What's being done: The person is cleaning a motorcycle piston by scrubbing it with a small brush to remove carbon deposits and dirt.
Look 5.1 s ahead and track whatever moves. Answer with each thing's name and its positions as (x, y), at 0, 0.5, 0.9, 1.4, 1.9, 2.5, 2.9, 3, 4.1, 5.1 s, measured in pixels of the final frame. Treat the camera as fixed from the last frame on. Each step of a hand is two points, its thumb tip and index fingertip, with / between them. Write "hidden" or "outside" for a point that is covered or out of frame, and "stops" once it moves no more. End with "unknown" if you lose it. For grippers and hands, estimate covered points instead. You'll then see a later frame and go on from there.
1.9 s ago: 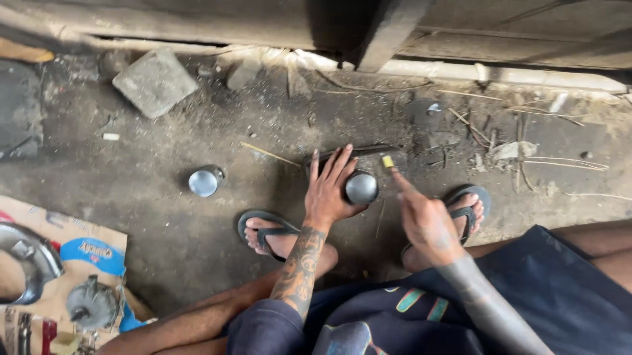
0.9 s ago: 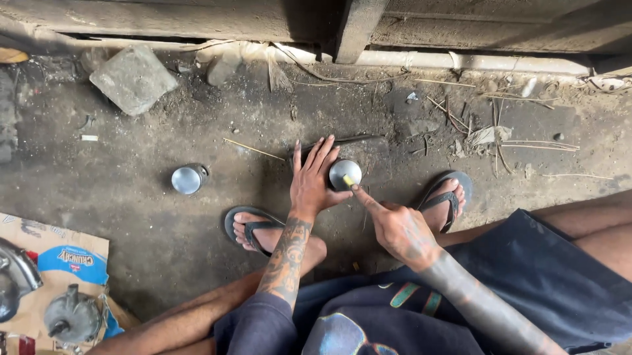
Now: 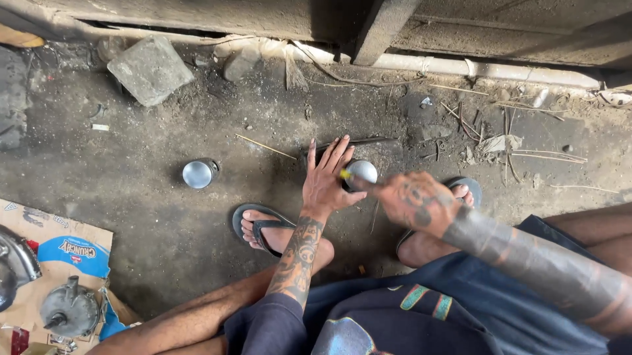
small yellow brush: (357, 181) (350, 176) (352, 169) (352, 182) (353, 171) (354, 173) (363, 175) (365, 177) (373, 171) (400, 195)
left hand: (363, 194)/(353, 149) (366, 195)/(353, 150) (365, 190)/(353, 150) (364, 194)/(353, 150) (365, 192)/(352, 151) (366, 193)/(353, 151) (366, 194)/(352, 149) (367, 193)/(353, 149) (365, 191)/(352, 148) (364, 192)/(352, 162)
right hand: (376, 190)/(365, 185) (370, 186)/(359, 179) (373, 184)/(361, 174) (371, 192)/(357, 177) (376, 189)/(361, 170) (378, 194)/(361, 171) (387, 204)/(367, 177) (389, 202)/(367, 176) (403, 191)/(379, 181) (381, 195)/(383, 196)

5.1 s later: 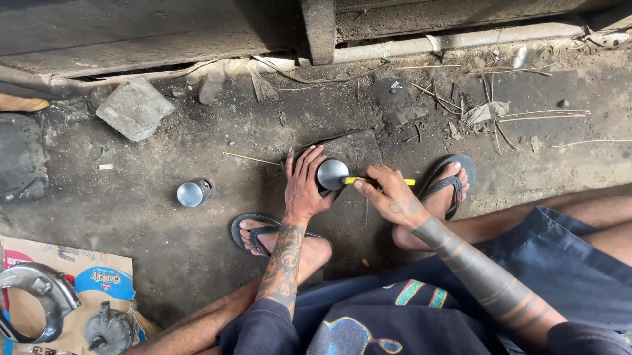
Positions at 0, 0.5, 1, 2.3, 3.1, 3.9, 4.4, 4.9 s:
small yellow brush: (378, 181) (381, 175) (403, 158) (385, 176) (385, 152) (376, 151) (376, 153) (371, 154)
right hand: (359, 184)/(363, 185) (351, 178)/(357, 182) (373, 163)/(379, 163) (355, 183)/(361, 186) (362, 167)/(362, 156) (353, 164)/(358, 166) (351, 165)/(353, 163) (349, 169)/(353, 166)

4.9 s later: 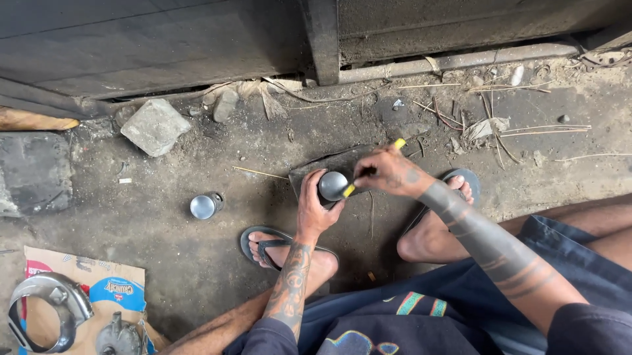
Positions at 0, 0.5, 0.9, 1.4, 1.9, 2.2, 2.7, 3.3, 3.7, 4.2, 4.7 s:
small yellow brush: (374, 168) (370, 165) (388, 142) (385, 148) (381, 145) (369, 162) (370, 155) (351, 164) (351, 163) (348, 155) (342, 147)
right hand: (353, 182)/(357, 179) (350, 184)/(354, 177) (364, 158)/(370, 156) (361, 161)/(366, 158) (357, 162)/(362, 159) (348, 182)/(353, 177) (347, 173)/(354, 173) (331, 197)/(339, 195) (334, 188)/(340, 188) (336, 180)/(340, 182) (340, 145)/(336, 139)

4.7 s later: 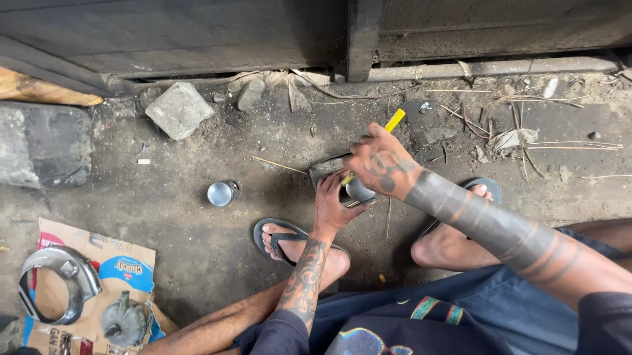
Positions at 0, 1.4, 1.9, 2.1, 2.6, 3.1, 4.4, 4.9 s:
silver metal piston: (358, 190) (359, 190) (356, 191) (359, 191) (358, 189) (357, 192) (340, 164) (359, 184)
small yellow brush: (373, 148) (400, 164) (398, 176) (404, 169) (402, 177) (419, 161) (476, 125) (471, 149)
left hand: (370, 206)/(351, 175) (370, 206)/(353, 177) (369, 206)/(353, 176) (371, 205)/(354, 177) (376, 202)/(355, 177) (374, 204)/(353, 177) (326, 165)/(328, 149) (329, 176)/(348, 162)
right hand: (371, 145)/(368, 140) (374, 185)/(383, 182) (373, 188)/(378, 184) (377, 183)/(383, 181) (377, 189)/(382, 186) (387, 184)/(389, 177) (469, 127)/(469, 127) (437, 157)/(439, 158)

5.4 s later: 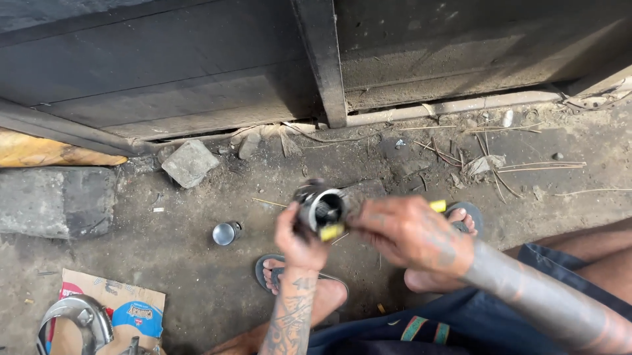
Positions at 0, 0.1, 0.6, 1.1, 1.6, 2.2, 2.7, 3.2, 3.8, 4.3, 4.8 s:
silver metal piston: (322, 208) (285, 202) (226, 208) (217, 207) (207, 211) (218, 211) (229, 202) (227, 202) (230, 209) stops
small yellow brush: (383, 219) (407, 208) (337, 224) (382, 191) (409, 166) (349, 204) (370, 218) (382, 199) (327, 222) (338, 223) (332, 218)
left hand: (290, 197)/(304, 184) (252, 201)/(262, 186) (191, 217)/(207, 202) (184, 218)/(199, 203) (176, 225)/(196, 197) (186, 222)/(209, 196) (194, 210)/(218, 185) (191, 210)/(215, 183) (192, 213)/(222, 182) (194, 212)/(221, 184) (193, 211)/(216, 186)
right hand: (366, 225)/(367, 228) (385, 222)/(383, 221) (343, 229)/(338, 227) (388, 211)/(379, 202) (427, 199)/(406, 179) (374, 223)/(357, 208) (383, 243)/(377, 223) (391, 213)/(388, 210) (352, 239)/(333, 221) (351, 231)/(347, 222) (360, 223)/(347, 216)

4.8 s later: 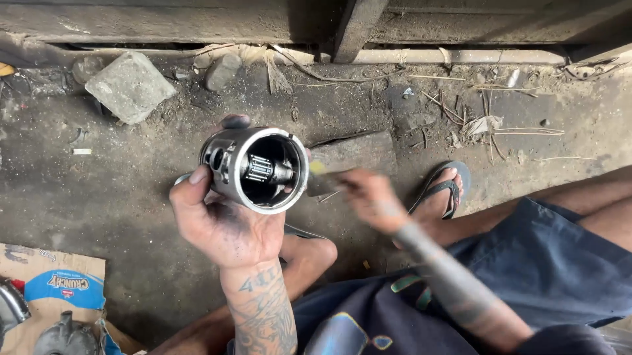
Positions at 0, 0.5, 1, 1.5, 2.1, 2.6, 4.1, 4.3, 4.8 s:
silver metal piston: (257, 170) (244, 178) (241, 173) (294, 162) (339, 148) (351, 163) (445, 162) (522, 117) (443, 31)
small yellow brush: (331, 176) (350, 173) (386, 138) (432, 128) (372, 173) (358, 179) outside outside outside
left hand: (197, 173)/(232, 133) (180, 184)/(219, 137) (177, 176)/(218, 126) (237, 155)/(275, 113) (306, 129)/(318, 117) (315, 151)/(328, 130) (448, 136)/(442, 63) (568, 113)/(519, 9) outside
right hand: (362, 183)/(349, 175) (356, 169)/(350, 165) (374, 144)/(366, 140) (420, 133)/(411, 123) (403, 167)/(402, 164) (366, 176)/(366, 172) outside outside/(625, 119) (582, 59)/(597, 54)

